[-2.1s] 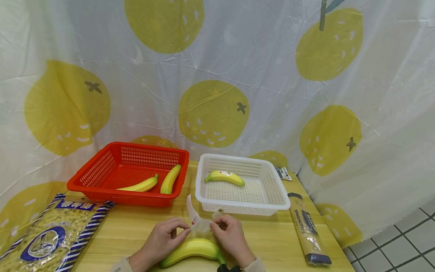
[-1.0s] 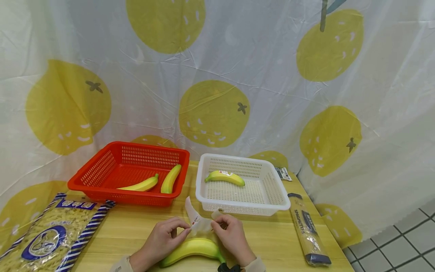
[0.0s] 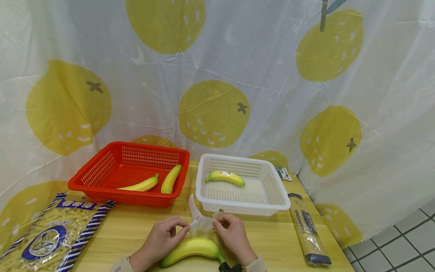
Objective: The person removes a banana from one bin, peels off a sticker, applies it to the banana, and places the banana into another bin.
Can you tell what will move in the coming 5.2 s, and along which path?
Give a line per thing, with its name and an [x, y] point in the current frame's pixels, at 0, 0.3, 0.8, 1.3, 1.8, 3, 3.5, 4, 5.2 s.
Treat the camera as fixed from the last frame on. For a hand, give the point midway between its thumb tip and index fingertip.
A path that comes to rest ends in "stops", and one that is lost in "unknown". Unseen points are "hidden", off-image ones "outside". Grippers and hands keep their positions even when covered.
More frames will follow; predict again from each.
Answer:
sticker backing strip: [205, 224] [205, 224] [205, 224] [206, 223] [207, 222] [211, 218] [207, 224] [203, 229] [197, 227]
right hand: [209, 224] [209, 223] [210, 223] [210, 223] [212, 222] [216, 221] [208, 223] [207, 225] [192, 236]

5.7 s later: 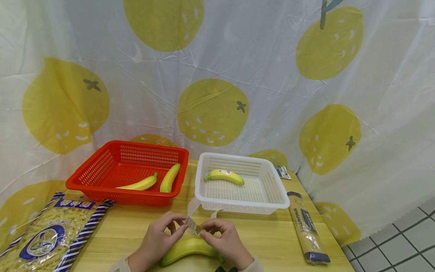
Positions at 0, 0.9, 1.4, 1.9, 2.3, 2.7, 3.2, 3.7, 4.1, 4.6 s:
white and red sticker: [192, 226] [195, 231] [194, 241] [193, 246] stops
left hand: [183, 226] [184, 234] [184, 237] [184, 243] stops
right hand: [196, 233] [197, 235] [196, 237] [196, 242] [195, 243] [192, 240] [191, 241] [198, 244] [193, 248] [192, 248]

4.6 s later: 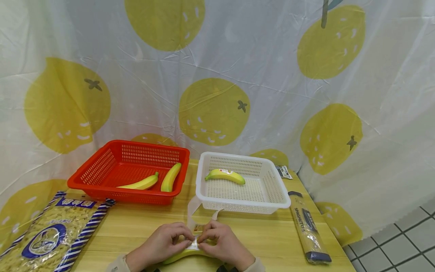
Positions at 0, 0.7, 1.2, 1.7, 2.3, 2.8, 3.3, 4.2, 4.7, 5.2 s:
yellow banana with green ends: [193, 248] [193, 248] [194, 248] [194, 247] [194, 247] [193, 247] [193, 247] [213, 250] [244, 249] [246, 241]
white and red sticker: [194, 243] [194, 242] [194, 242] [194, 243] [195, 243] [195, 243] [195, 244] [216, 246] [246, 245] [249, 239]
left hand: [187, 243] [188, 241] [188, 242] [188, 242] [187, 243] [189, 242] [186, 246] [186, 227] [196, 200] [197, 197]
right hand: [193, 247] [193, 245] [193, 245] [193, 244] [194, 245] [192, 243] [193, 247] [220, 252] [250, 253] [253, 247]

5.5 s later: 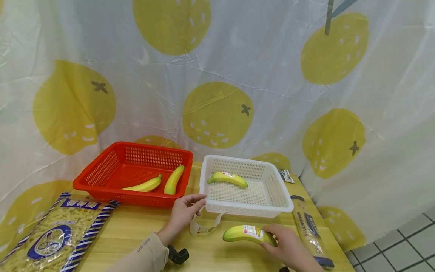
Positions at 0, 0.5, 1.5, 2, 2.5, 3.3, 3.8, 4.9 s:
yellow banana with green ends: [249, 233] [247, 188] [224, 186] [225, 186] [229, 185] stops
white and red sticker: [252, 231] [251, 186] [227, 183] stops
left hand: [201, 200] [200, 200] [201, 201] [201, 200] [201, 200] [180, 177] [153, 154] [152, 183]
right hand: [256, 239] [253, 197] [234, 187] [234, 188] [230, 184] [187, 183] [170, 196] [169, 197]

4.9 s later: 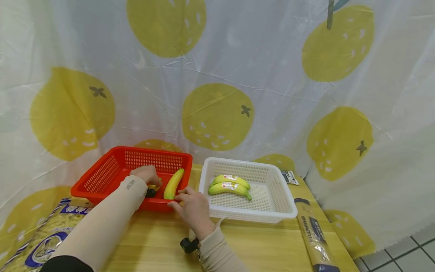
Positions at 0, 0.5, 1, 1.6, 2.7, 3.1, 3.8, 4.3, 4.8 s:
yellow banana with green stem: [152, 187] [150, 184] [149, 183] [154, 175] [169, 186] [179, 211] [204, 232] [199, 249] [196, 252]
left hand: [151, 188] [149, 188] [145, 189] [152, 180] [164, 184] [172, 206] [176, 227] [178, 252] [175, 257]
right hand: [166, 202] [166, 202] [166, 202] [166, 202] [176, 209] [189, 232] [218, 242] [215, 251] [212, 239]

